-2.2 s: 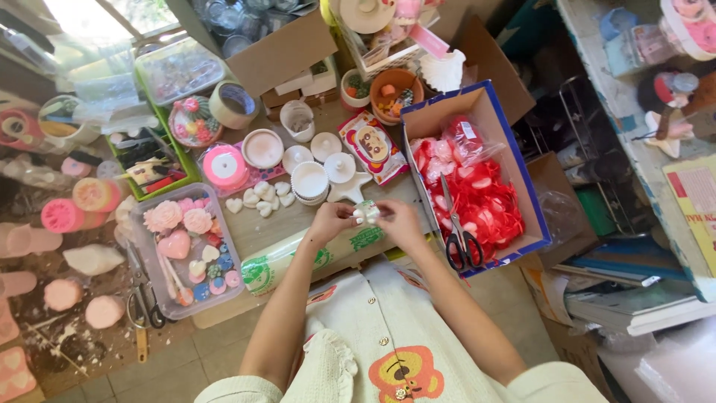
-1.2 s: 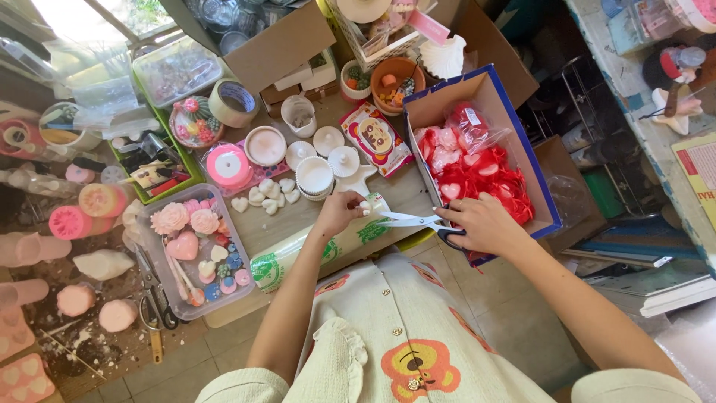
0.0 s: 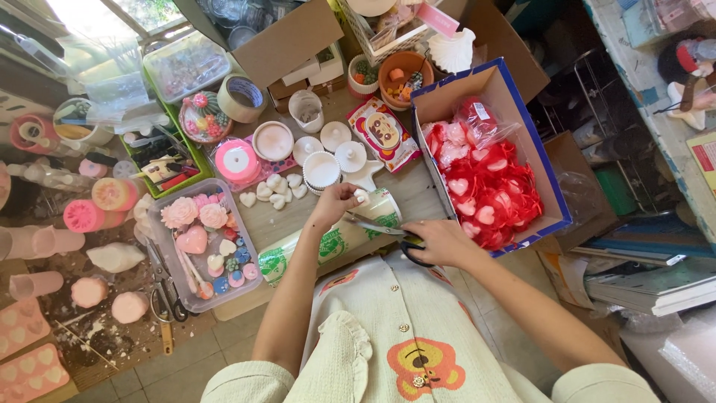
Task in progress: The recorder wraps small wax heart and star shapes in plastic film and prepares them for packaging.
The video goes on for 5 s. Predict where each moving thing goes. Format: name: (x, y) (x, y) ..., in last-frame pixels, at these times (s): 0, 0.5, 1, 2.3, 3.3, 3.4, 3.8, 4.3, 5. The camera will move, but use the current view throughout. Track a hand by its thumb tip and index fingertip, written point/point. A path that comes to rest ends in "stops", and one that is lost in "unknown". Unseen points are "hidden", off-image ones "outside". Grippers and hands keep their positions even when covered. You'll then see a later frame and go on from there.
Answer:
black-handled scissors: (396, 233) (479, 214) hidden hidden (474, 237) stops
white wax heart: (361, 196) (372, 145) (411, 145) (406, 137) (388, 134) (388, 133) (395, 152) (399, 155) (382, 132)
left hand: (361, 200)/(362, 195) (363, 144)/(367, 139) (401, 144)/(402, 132) (401, 140)/(400, 123) (388, 148)/(385, 122) (388, 149)/(383, 124) (393, 162)/(388, 138) (404, 165)/(401, 131) (377, 138)/(374, 123)
right hand: (410, 251)/(407, 227) (476, 238)/(491, 218) (451, 154)/(442, 148) (408, 130)/(393, 130) (400, 138)/(410, 124) (401, 136)/(411, 127) (399, 120)/(397, 126) (402, 135)/(391, 139) (406, 130)/(404, 122)

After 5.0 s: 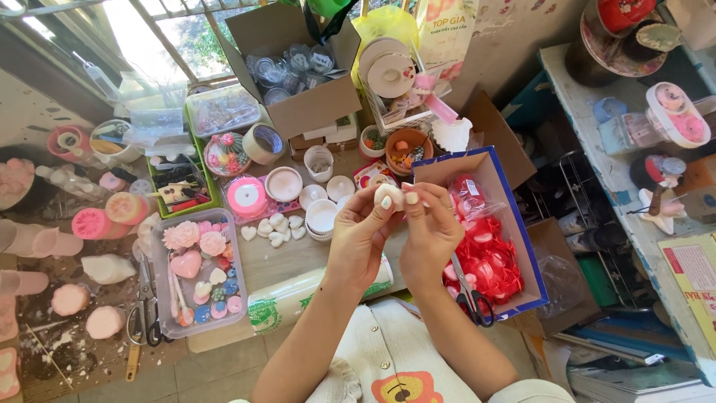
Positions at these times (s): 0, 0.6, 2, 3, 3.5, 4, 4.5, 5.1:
white wax heart: (389, 197) (387, 218) (329, 236) hidden hidden hidden hidden hidden
roll of plastic film with green print: (318, 294) (318, 294) (318, 294) (333, 280) (324, 277) (330, 281) (328, 279) (326, 276)
left hand: (384, 201)/(383, 188) (381, 224)/(392, 198) (324, 239)/(322, 230) (296, 274)/(292, 270) (354, 267)/(353, 258) (346, 254)/(347, 254) (349, 258)/(349, 259) (350, 266)/(350, 268)
right hand: (409, 199)/(408, 192) (408, 213)/(398, 198) (337, 257)/(344, 227) (393, 256)/(395, 262) (388, 251)/(390, 259) (390, 252)/(398, 248) (368, 273)/(366, 270) (384, 257)/(380, 264)

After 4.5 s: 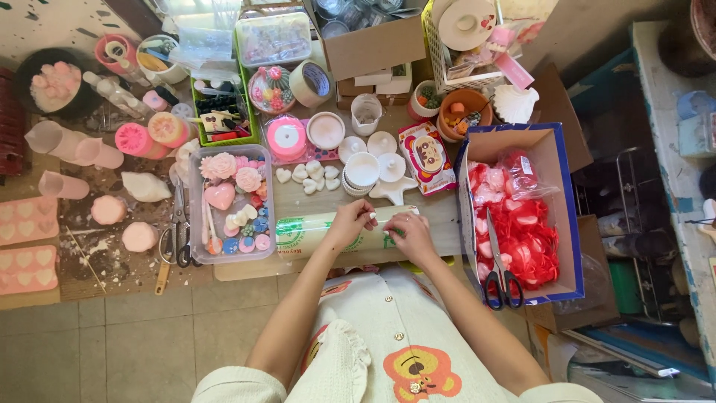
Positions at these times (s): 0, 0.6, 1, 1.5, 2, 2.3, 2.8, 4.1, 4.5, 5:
white wax heart: hidden hidden hidden hidden (312, 169) (305, 166) (388, 193) (371, 217) stops
roll of plastic film with green print: (348, 232) (345, 229) (341, 238) (329, 246) (329, 245) (332, 245) (338, 233) (345, 235) stops
left hand: (372, 214)/(373, 216) (372, 223)/(372, 225) (371, 218)/(371, 220) (367, 229)/(370, 229) (370, 228)/(372, 222) (371, 223)/(370, 223) (369, 207)/(369, 206) (364, 200)/(364, 199) (359, 202)/(362, 197) (372, 217)/(373, 207)
right hand: (390, 234)/(388, 230) (407, 220)/(400, 227) (401, 215)/(393, 223) (311, 176)/(320, 166) (306, 172)/(319, 168) (308, 167)/(315, 167) (391, 197)/(388, 187) (373, 224)/(365, 207) (373, 222)/(368, 211) (376, 218)/(378, 215)

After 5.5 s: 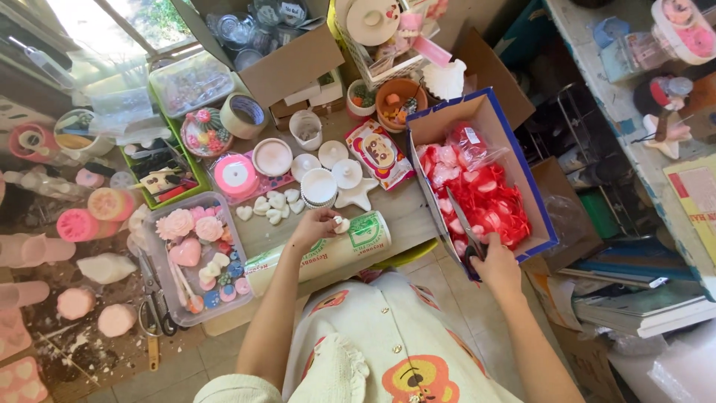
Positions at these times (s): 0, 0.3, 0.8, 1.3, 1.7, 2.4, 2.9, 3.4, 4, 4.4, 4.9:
black-handled scissors: (469, 233) (476, 233) (384, 251) (393, 247) (388, 246) (354, 248) (475, 225) (493, 253) stops
white wax heart: (341, 225) (339, 225) (338, 222) (335, 218) (330, 216) (333, 213) (361, 184) (390, 185) (388, 200) (389, 224) (387, 214)
left hand: (338, 220)/(340, 217) (337, 219)/(339, 217) (336, 217)/(339, 216) (333, 219)/(334, 215) (328, 216)/(330, 212) (330, 209)/(332, 206) (345, 184)/(350, 178) (373, 184)/(379, 176) (374, 194)/(386, 184) (381, 210)/(403, 209) (381, 220)/(389, 201)
right hand: (472, 256)/(486, 240) (468, 265)/(483, 241) (401, 255)/(380, 268) (410, 272)/(409, 237) (407, 262)/(399, 240) (372, 267)/(366, 244) (472, 248)/(489, 233) (414, 195)/(411, 190) (406, 201)/(405, 191) (388, 224)/(409, 184) (408, 220)/(412, 214)

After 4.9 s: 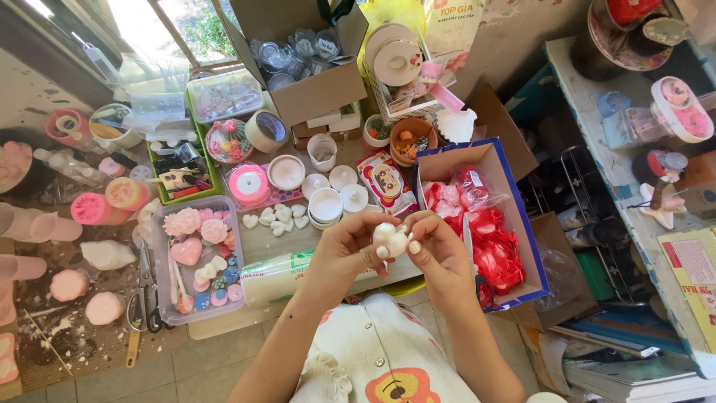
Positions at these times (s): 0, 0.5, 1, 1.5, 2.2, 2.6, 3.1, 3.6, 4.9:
white wax heart: (390, 238) (397, 247) (399, 242) (408, 249) (400, 221) (395, 223) (386, 225) (381, 222) (387, 209)
left hand: (384, 243)/(394, 227) (397, 259)/(398, 241) (403, 254)/(394, 238) (407, 257)/(414, 235) (391, 225)/(388, 208) (387, 228)/(379, 213) (383, 230)/(373, 216) (374, 227)/(367, 216) (378, 212)/(374, 200)
right hand: (410, 247)/(415, 243) (412, 229)/(412, 229) (402, 240)/(400, 230) (394, 240)/(376, 249) (411, 241)/(430, 232) (433, 221)/(434, 225) (417, 219)/(418, 219) (401, 220)/(407, 220) (399, 201)/(402, 201)

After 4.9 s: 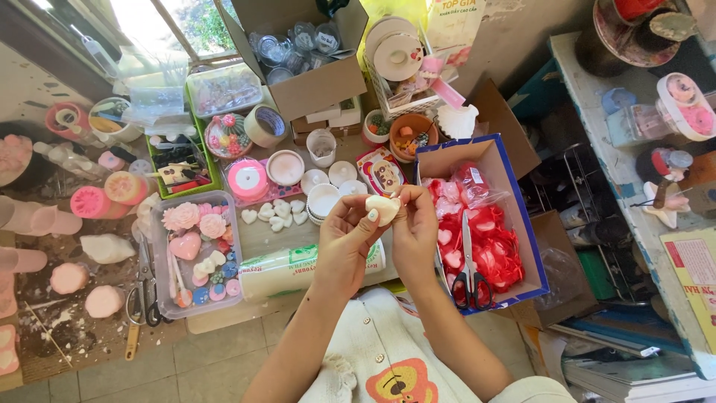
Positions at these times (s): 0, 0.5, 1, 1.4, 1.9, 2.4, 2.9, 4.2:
white wax heart: (383, 209) (387, 221) (372, 220) (380, 238) (377, 253) (375, 251) (370, 240) (377, 238)
left hand: (373, 212)/(370, 200) (379, 225)/(384, 205) (365, 222)/(371, 207) (367, 237)/(379, 219) (366, 248)/(383, 230) (364, 248)/(380, 230) (357, 238)/(373, 219) (369, 241)/(377, 227)
right hand: (395, 201)/(399, 202) (392, 221)/(387, 205) (423, 219)/(428, 211) (395, 254)/(400, 239) (396, 264)/(394, 247) (390, 264)/(391, 248) (390, 239)/(395, 233) (385, 242)/(389, 233)

